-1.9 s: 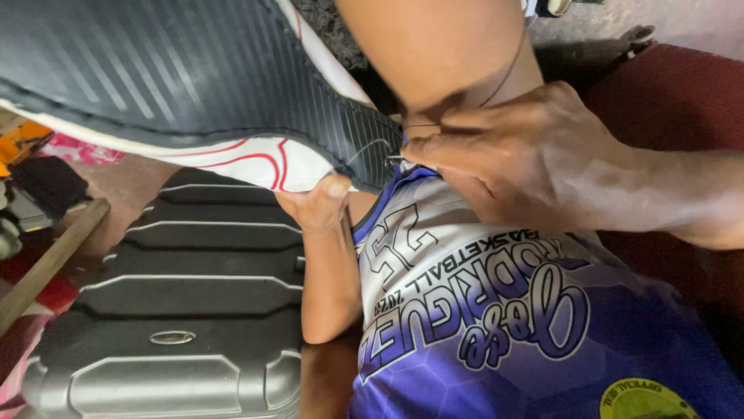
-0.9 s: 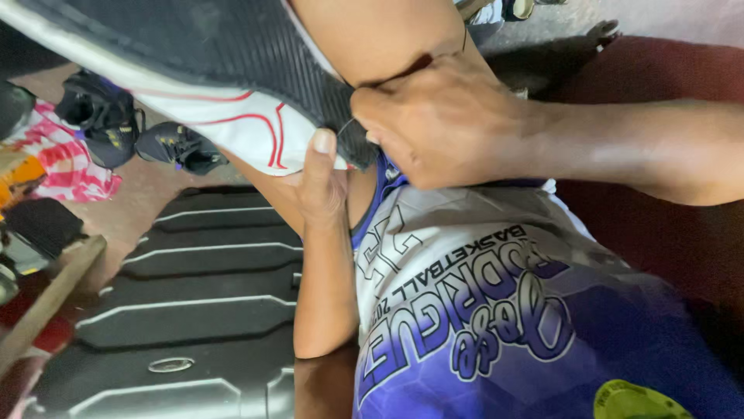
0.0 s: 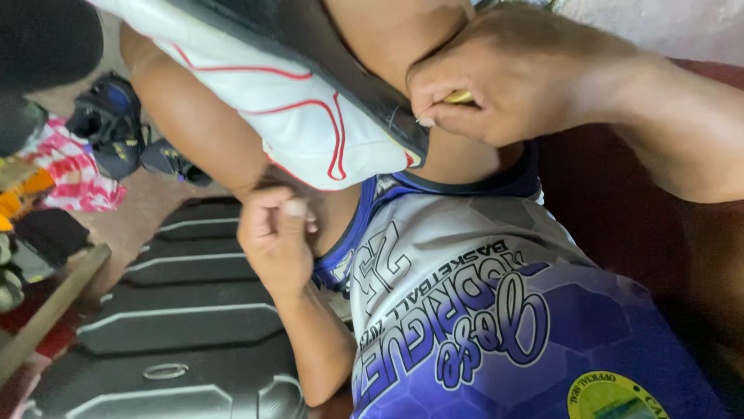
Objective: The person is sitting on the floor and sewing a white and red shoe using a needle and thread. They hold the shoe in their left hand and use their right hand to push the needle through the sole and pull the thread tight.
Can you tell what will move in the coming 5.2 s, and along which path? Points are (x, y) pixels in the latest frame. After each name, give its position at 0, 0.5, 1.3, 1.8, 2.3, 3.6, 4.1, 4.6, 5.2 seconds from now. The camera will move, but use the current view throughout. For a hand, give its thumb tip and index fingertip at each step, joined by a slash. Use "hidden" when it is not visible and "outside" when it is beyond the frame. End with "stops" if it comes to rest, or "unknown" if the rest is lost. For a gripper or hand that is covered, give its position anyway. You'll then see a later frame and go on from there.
white and red shoe: (273, 70) (269, 74) (276, 91) (272, 100) (274, 122) (297, 91) (291, 105) (291, 105) (302, 129)
sewing awl with wooden handle: (453, 99) (460, 110) (442, 131) (439, 147) (436, 160) (453, 172) (465, 128) (528, 122) hidden
black thread: (263, 177) (352, 133) (468, 77) (468, 80) (470, 80) (412, 157) (433, 150) (464, 155) (442, 105)
left hand: (299, 199)/(299, 201) (333, 161)/(348, 180) (368, 201)/(363, 200) (371, 208)/(366, 198) (365, 209)/(361, 192) (388, 159)/(380, 154) (367, 171)/(350, 166) (383, 178)/(357, 119) (439, 209)/(368, 95)
right hand: (436, 124)/(442, 120) (440, 128)/(450, 127) (459, 156)/(438, 140) (456, 160)/(445, 144) (448, 174)/(463, 138) (431, 186)/(415, 143) (459, 147)/(443, 136) (496, 166)/(497, 157) (440, 151)/(431, 132)

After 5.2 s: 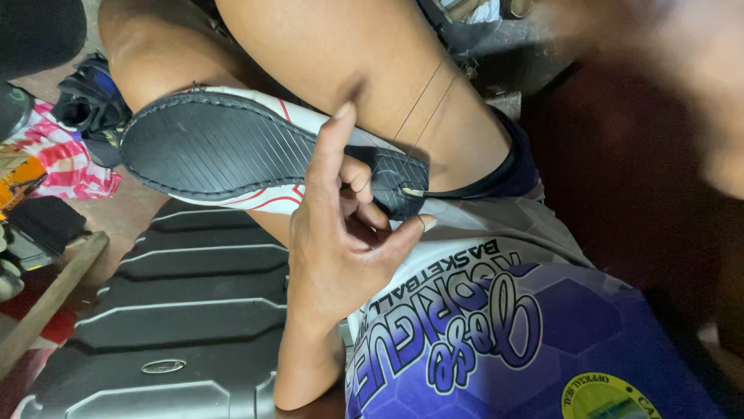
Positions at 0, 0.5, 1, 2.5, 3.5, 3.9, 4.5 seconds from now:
white and red shoe: (267, 157) (261, 151) (276, 149) (346, 178) (321, 200) (321, 199) (302, 201)
sewing awl with wooden handle: hidden hidden (463, 164) hidden hidden (400, 136) (372, 138)
black thread: (424, 111) (430, 131) (442, 79) (474, 71) (437, 41) (428, 47) (427, 49)
left hand: (427, 221)/(340, 109) (419, 204)/(317, 100) (343, 226)/(348, 146) (347, 203)/(310, 172) (341, 188)/(328, 171) (302, 171)/(302, 161) (193, 226)/(201, 257)
right hand: (426, 158)/(416, 137) (480, 128)/(451, 91) (436, 222)/(402, 144) (361, 207)/(343, 121) (340, 234)/(321, 154) (355, 226)/(346, 133) (318, 198)/(293, 125)

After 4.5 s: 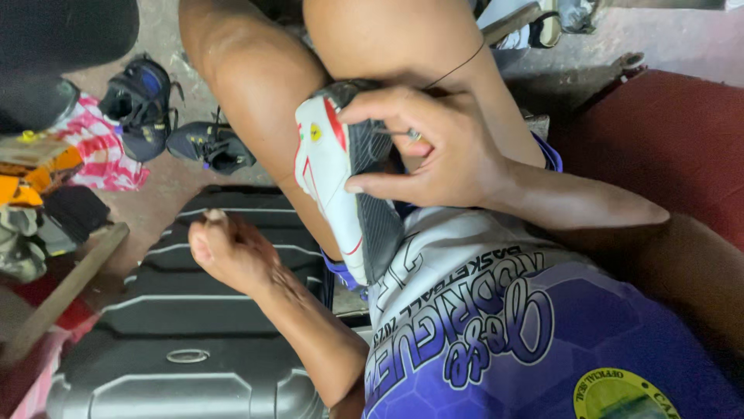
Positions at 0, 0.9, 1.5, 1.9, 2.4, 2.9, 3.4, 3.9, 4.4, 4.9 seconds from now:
white and red shoe: (349, 184) (360, 182) (349, 170) (354, 167) (353, 176) (358, 165) (344, 188) (342, 195) (341, 185) (332, 180)
sewing awl with wooden handle: (413, 135) (425, 133) (474, 138) (446, 119) (507, 97) (522, 62) (535, 35) (383, 141) (360, 123) (340, 102)
black thread: (456, 68) (461, 64) (451, 77) (463, 28) (488, 40) (463, 41) (452, 42) (450, 32) stops
left hand: (217, 213)/(220, 245) (366, 170)/(344, 139) (352, 150)/(344, 128) (345, 137)/(336, 139) (344, 160)/(343, 133) (341, 184)/(333, 124) (301, 178)/(315, 111) (295, 180)/(319, 116) (322, 165)/(316, 113) (336, 152)/(315, 120)
right hand: (355, 188)/(344, 115) (379, 195)/(372, 119) (451, 190)/(426, 63) (417, 140)/(421, 98) (480, 125)/(480, 137) (405, 113)/(418, 127) (570, 10)/outside (432, 137)/(408, 128) (412, 143)/(373, 115) (381, 121)/(352, 99)

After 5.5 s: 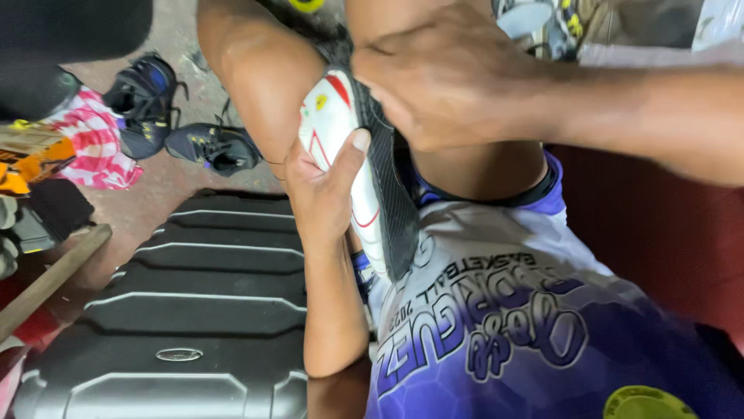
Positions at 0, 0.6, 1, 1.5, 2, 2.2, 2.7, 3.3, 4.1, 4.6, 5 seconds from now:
white and red shoe: (366, 175) (422, 161) (419, 152) (432, 152) (434, 149) (434, 145) (432, 139) (430, 135) (410, 133) stops
sewing awl with wooden handle: (459, 92) (519, 97) (516, 94) (531, 91) (537, 91) (541, 89) (542, 87) (538, 88) (457, 101) hidden hidden
black thread: (274, 163) (274, 149) (339, 159) (307, 108) (307, 110) (323, 98) (325, 113) (366, 156) (515, 33) (516, 33) (520, 27)
left hand: (362, 141)/(349, 111) (349, 161)/(325, 117) (251, 158)/(270, 165) (314, 154)/(309, 156) (361, 145)/(350, 135) (308, 129)/(298, 118) (336, 135)/(320, 139) (362, 140)/(348, 140) (365, 116)/(375, 115) (381, 119)/(386, 112) (382, 116)/(387, 104)
right hand: (388, 99)/(390, 81) (480, 99)/(488, 92) (478, 90)/(483, 86) (489, 88)/(494, 84) (493, 82)/(501, 82) (503, 82)/(511, 80) (501, 81)/(504, 75) (495, 88)/(498, 80) (474, 107)/(461, 89) (478, 112)/(461, 93) (472, 113)/(457, 96)

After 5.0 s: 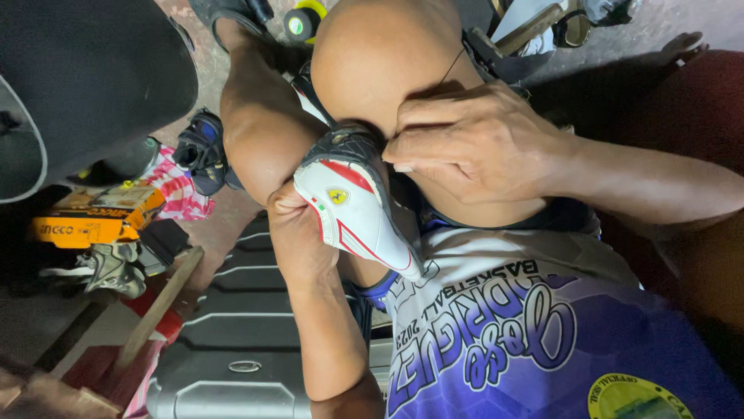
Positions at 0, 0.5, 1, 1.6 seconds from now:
white and red shoe: (355, 204) (349, 198) (351, 198) (339, 202)
sewing awl with wooden handle: hidden hidden (400, 147) (486, 105)
black thread: (452, 65) (439, 68) (403, 130) (412, 125)
left hand: (342, 180)/(343, 169) (339, 181)/(340, 174) (331, 181)/(339, 179) (277, 200)/(273, 195)
right hand: (412, 172)/(394, 158) (401, 167)/(393, 153) (392, 173)/(426, 128) (444, 126)/(518, 103)

